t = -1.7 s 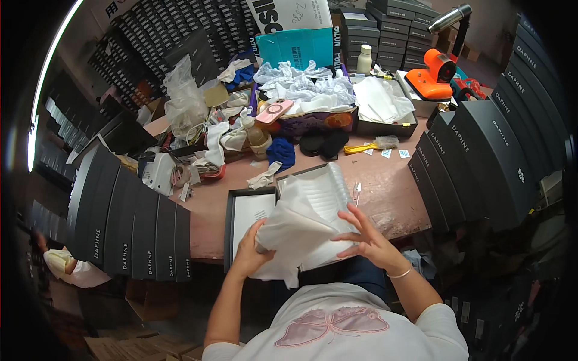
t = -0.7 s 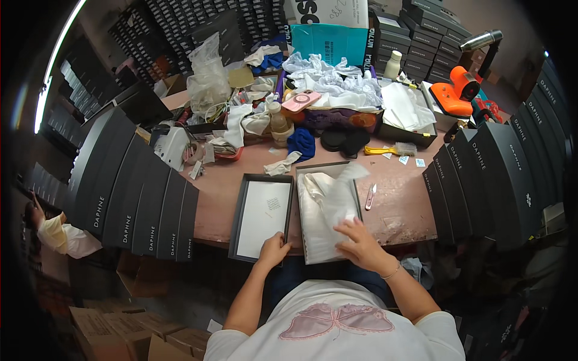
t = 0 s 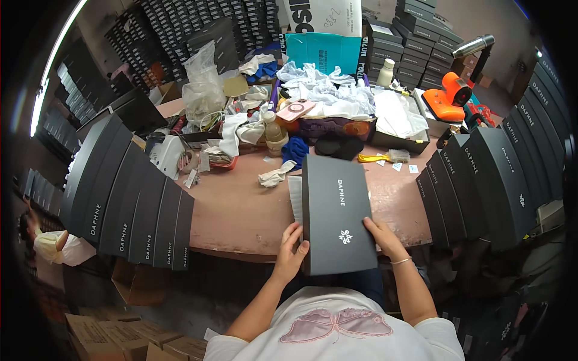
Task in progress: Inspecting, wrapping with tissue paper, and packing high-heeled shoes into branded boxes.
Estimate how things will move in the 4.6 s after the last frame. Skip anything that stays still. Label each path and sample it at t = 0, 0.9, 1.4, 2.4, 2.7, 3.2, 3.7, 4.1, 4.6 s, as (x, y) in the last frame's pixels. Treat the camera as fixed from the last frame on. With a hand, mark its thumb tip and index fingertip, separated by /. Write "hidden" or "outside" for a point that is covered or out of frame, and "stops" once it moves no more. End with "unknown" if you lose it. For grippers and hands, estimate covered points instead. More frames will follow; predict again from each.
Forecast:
dark gray DAPHNE shoebox lid: (338, 215) (334, 214) (531, 158) hidden hidden (522, 144) stops
dark gray shoebox base: (325, 217) (335, 225) (518, 175) hidden hidden (506, 155) stops
dark gray DAPHNE shoebox lid: (87, 176) (87, 176) (87, 176) (93, 169) (129, 184) (334, 222) (261, 222) (252, 223) (252, 223)
dark gray shoebox base: (107, 184) (107, 184) (107, 184) (115, 209) (155, 205) (333, 233) (333, 223) stops
white ribbed foam sheet: hidden hidden hidden hidden hidden hidden (331, 220) (327, 216) (288, 228)
left hand: (307, 239)/(297, 223) (306, 234)/(317, 227) (460, 271)/(475, 232) (72, 210)/(76, 195) (136, 252)/(112, 222) (298, 233)/(304, 233) (253, 241)/(238, 220) (359, 290)/(365, 276) (324, 215)/(330, 192)
right hand: (365, 219)/(360, 225) (364, 233)/(369, 209) (555, 216)/(553, 208) (221, 171)/(215, 161) (199, 175)/(188, 179) (362, 243)/(357, 246) (323, 253)/(328, 214) (318, 244)/(317, 238) (333, 235)/(325, 220)

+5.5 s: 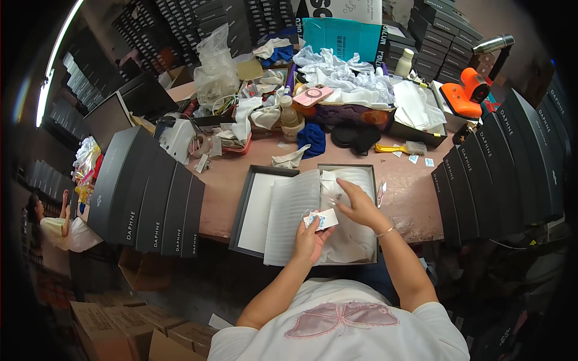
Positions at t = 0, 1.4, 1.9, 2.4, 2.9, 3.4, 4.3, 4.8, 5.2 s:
white ribbed foam sheet: (298, 218) (328, 210) (376, 210) (370, 209) (335, 216) (352, 201) stops
small white paper tags: (322, 219) (334, 223) (342, 208) (349, 217) stops
shoe in white wrapping: (345, 217) (413, 194) stops
cream high-heeled shoe with bow: hidden hidden (354, 202) (354, 202) (341, 208) (330, 206) (326, 224) (308, 205) (354, 195)
white tissue shoe bag: hidden hidden (354, 202) (354, 202) (341, 208) (330, 205) (319, 208) (306, 202) (345, 190)
left hand: (317, 217)/(318, 211) (316, 224)/(318, 216) (341, 222)/(333, 209) (316, 216)/(309, 210) (305, 220)/(301, 206) (309, 231)/(306, 219) (320, 218)/(327, 213) (271, 206)/(286, 200) (315, 193)/(315, 213)
right hand: (336, 208)/(335, 184) (355, 225)/(361, 205) (420, 216)/(418, 210) (352, 243)/(355, 216) (368, 199)/(357, 195) (340, 194)/(337, 170) (334, 217)/(338, 211) (345, 252)/(337, 227) (380, 244)/(385, 210)

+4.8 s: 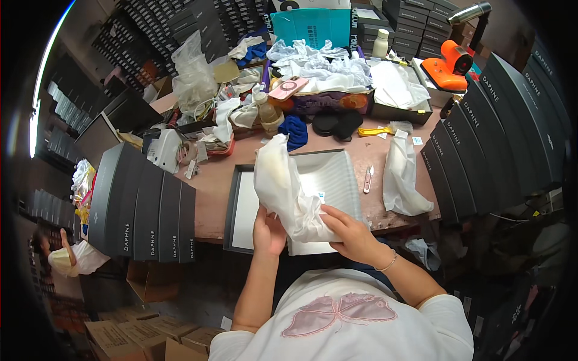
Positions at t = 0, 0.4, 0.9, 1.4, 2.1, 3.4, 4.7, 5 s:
cream high-heeled shoe with bow: (289, 197) (332, 182) (366, 182) (323, 234) (322, 234) (312, 236) (307, 227) (307, 237)
white tissue shoe bag: (289, 194) (326, 178) (275, 136) (304, 184) stops
white paper toe stuffing: hidden hidden hidden (360, 235) hidden (311, 227) (322, 188) (322, 188)
white teardrop-shaped toe insert: hidden hidden hidden hidden hidden (309, 223) hidden (325, 210)
left hand: (257, 202)/(273, 194) (296, 184)/(301, 205) (187, 125)/(214, 116) (305, 197)/(334, 216) (318, 240)/(311, 218) (295, 234)/(300, 224) (278, 228)/(299, 213) (266, 201)/(281, 193)
right hand: (335, 241)/(322, 217) (369, 230)/(370, 194) (399, 216)/(392, 199) (379, 243)/(370, 244) (327, 231)/(322, 215) (314, 237)/(316, 225) (291, 228)/(291, 213) (283, 245)/(287, 226)

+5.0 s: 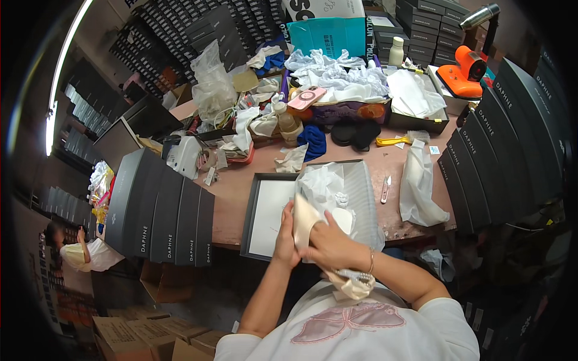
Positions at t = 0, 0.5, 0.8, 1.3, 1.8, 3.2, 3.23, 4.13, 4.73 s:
cream high-heeled shoe with bow: (323, 245) (320, 253) (325, 258) (320, 260) (317, 267) (317, 241) (318, 241) (317, 251) (320, 249)
white teardrop-shaped toe insert: (342, 220) (342, 220) (342, 220) (342, 220) (342, 220) hidden hidden (349, 230) (326, 240)
left hand: (285, 209)/(300, 202) (291, 217)/(300, 208) (297, 221)/(309, 216) (296, 223)/(304, 214) (295, 227)/(306, 219) (300, 233)/(308, 224) (300, 233)/(310, 224) (304, 237)/(319, 237) (316, 239)/(321, 233)
right hand: (300, 253)/(305, 234) (292, 258)/(296, 234) (301, 278)/(304, 257) (305, 292)/(304, 259) (312, 311)/(302, 275) (344, 222)/(348, 222) (340, 230)/(344, 229) (352, 241)/(350, 227) (342, 244)/(331, 234)

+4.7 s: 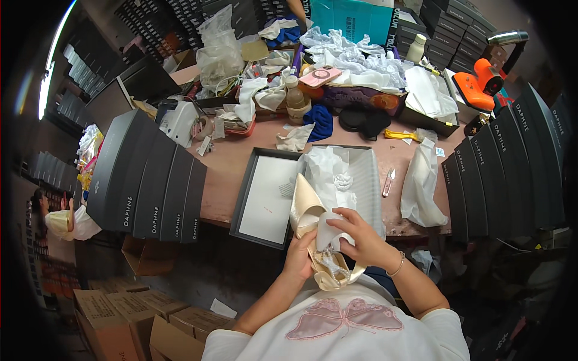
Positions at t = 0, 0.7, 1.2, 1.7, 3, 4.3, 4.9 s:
cream high-heeled shoe with bow: (316, 236) (311, 235) (321, 229) (335, 245) (341, 214) (365, 217) (343, 224)
white paper toe stuffing: (343, 180) (343, 180) (319, 219) (340, 223) hidden (341, 193) (356, 259)
white teardrop-shaped toe insert: (329, 229) (305, 215) (316, 209) hidden hidden hidden hidden
left hand: (314, 226)/(318, 219) (295, 224)/(317, 226) (304, 220)/(320, 219) (324, 232)/(339, 231) (289, 193)/(304, 191) (330, 222)/(317, 190) (344, 237)/(352, 220)
right hand: (343, 235)/(332, 223) (334, 207)/(330, 177) (330, 225)/(329, 214) (331, 222)/(342, 182) (398, 209)/(367, 207) (411, 221)/(382, 214) (353, 235)/(364, 208)

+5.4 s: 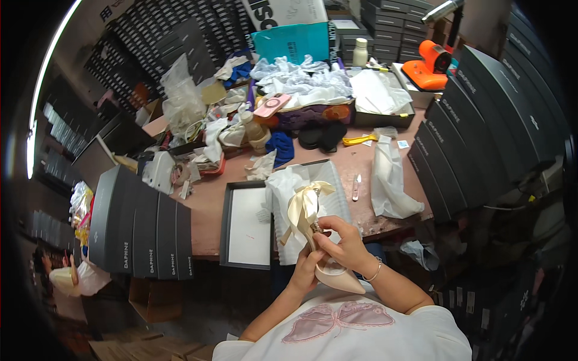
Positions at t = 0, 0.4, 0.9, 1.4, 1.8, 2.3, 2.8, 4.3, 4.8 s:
cream high-heeled shoe with bow: (319, 239) (331, 248) (373, 250) (284, 269) (220, 235) (220, 247) (191, 225) (235, 276) (266, 261)
white paper toe stuffing: (332, 267) (331, 273) (317, 283) (305, 293) (234, 260) (234, 262) hidden hidden (285, 290)
left hand: (319, 250)/(324, 234) (325, 253)/(336, 245) (363, 266)/(360, 249) (235, 260)/(230, 256) (272, 264)/(275, 257) (262, 292)/(266, 287) (255, 286)/(258, 281) (219, 285)/(217, 272) (265, 283)/(267, 257)
right hand: (316, 239)/(317, 227) (344, 245)/(348, 242) (346, 303)/(357, 256) (309, 311)/(295, 280) (238, 281)/(228, 247) (238, 275)/(229, 249) (211, 258)/(203, 229) (259, 317)/(244, 285) (297, 307)/(275, 277)

